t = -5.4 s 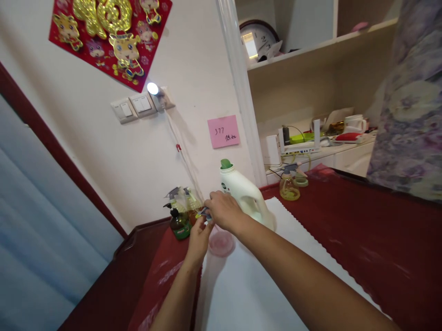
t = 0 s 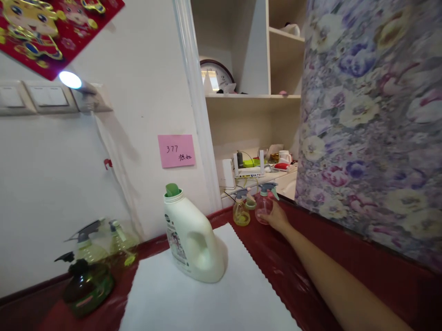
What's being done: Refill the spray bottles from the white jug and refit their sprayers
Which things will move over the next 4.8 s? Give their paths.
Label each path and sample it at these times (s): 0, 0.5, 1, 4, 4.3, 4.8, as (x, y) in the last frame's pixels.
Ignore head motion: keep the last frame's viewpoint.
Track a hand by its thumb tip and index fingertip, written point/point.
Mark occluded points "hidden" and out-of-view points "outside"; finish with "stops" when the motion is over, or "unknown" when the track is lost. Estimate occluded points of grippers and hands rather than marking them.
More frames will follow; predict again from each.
dark green round bottle: (89, 288) (89, 288) (89, 288) outside outside outside
black pump head with white tube: (75, 264) (75, 264) (75, 264) hidden outside outside
right hand: (261, 205)/(264, 199) (254, 208)/(258, 200) (276, 231)/(278, 219) outside outside outside

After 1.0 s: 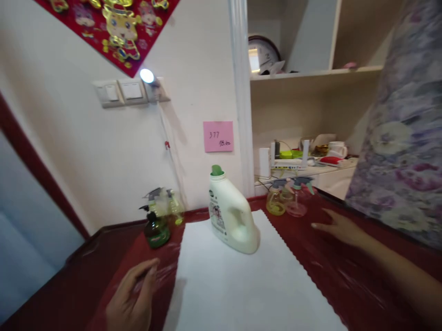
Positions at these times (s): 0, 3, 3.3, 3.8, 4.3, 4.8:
dark green round bottle: (157, 233) outside outside outside outside outside
black pump head with white tube: (149, 213) hidden (168, 296) (82, 253) (154, 272) (155, 276)
right hand: (315, 222)/(318, 211) outside/(192, 296) outside/(187, 302) outside/(190, 298) outside/(189, 299) outside/(191, 296)

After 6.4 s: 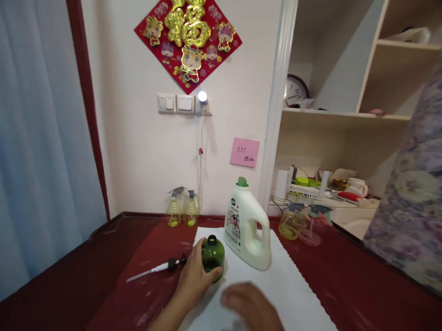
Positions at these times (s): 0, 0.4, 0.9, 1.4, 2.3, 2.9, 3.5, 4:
white jug with green spout: (247, 228) (247, 229) (261, 238) (284, 253) (285, 246) (286, 241) stops
right hand: (233, 315)/(229, 281) (251, 217)/(259, 206) (254, 215)/(261, 205) (261, 255)/(261, 234) (255, 251)/(253, 234) (257, 247)/(253, 231) stops

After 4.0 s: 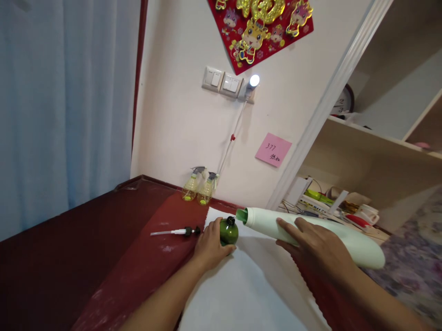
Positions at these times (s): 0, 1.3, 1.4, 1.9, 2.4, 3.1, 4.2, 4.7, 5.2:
dark green round bottle: (228, 233) (228, 232) (228, 232) (228, 232) (228, 232) (228, 232) (223, 231) (221, 223) (223, 224)
white jug with green spout: (310, 238) (317, 237) (317, 237) (316, 237) (316, 236) (303, 241) (253, 215) stops
left hand: (231, 246)/(222, 219) (231, 246)/(222, 219) (231, 246)/(222, 219) (231, 246)/(222, 219) (232, 246)/(222, 219) (231, 245)/(222, 219) (228, 238)/(217, 214) (219, 232)/(213, 213) unknown
right hand: (282, 236)/(280, 221) (287, 236)/(284, 222) (287, 237)/(284, 221) (286, 236)/(284, 222) (286, 235)/(284, 221) (278, 239)/(280, 224) (270, 206)/(274, 201) (224, 227)/(231, 207) (219, 234)/(225, 211)

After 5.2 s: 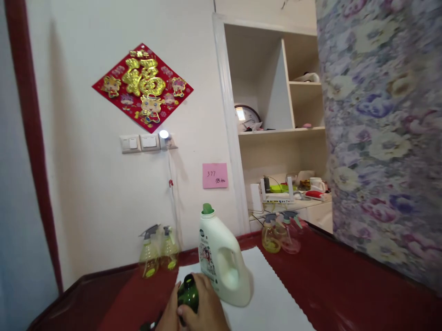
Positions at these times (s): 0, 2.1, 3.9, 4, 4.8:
black pump head with white tube: (147, 326) (180, 259) (188, 276) stops

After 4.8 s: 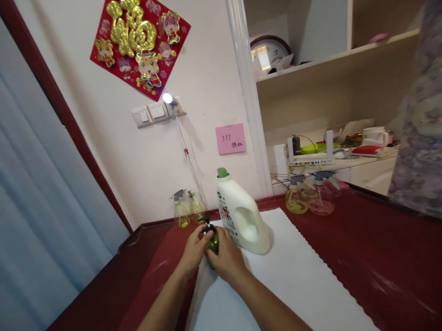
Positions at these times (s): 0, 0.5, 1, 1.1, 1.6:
dark green round bottle: (212, 242) (211, 244) (211, 246) (209, 243) (248, 221)
black pump head with white tube: (208, 227) (209, 228) (210, 227) (209, 221) (250, 185)
left hand: (215, 231)/(214, 227) (203, 235)/(201, 230) (202, 268)/(209, 261) (202, 269)/(210, 267) (200, 270)/(210, 266)
right hand: (210, 249)/(212, 229) (208, 250)/(212, 228) (207, 255)/(212, 229) (204, 250)/(211, 222) (238, 227)/(246, 194)

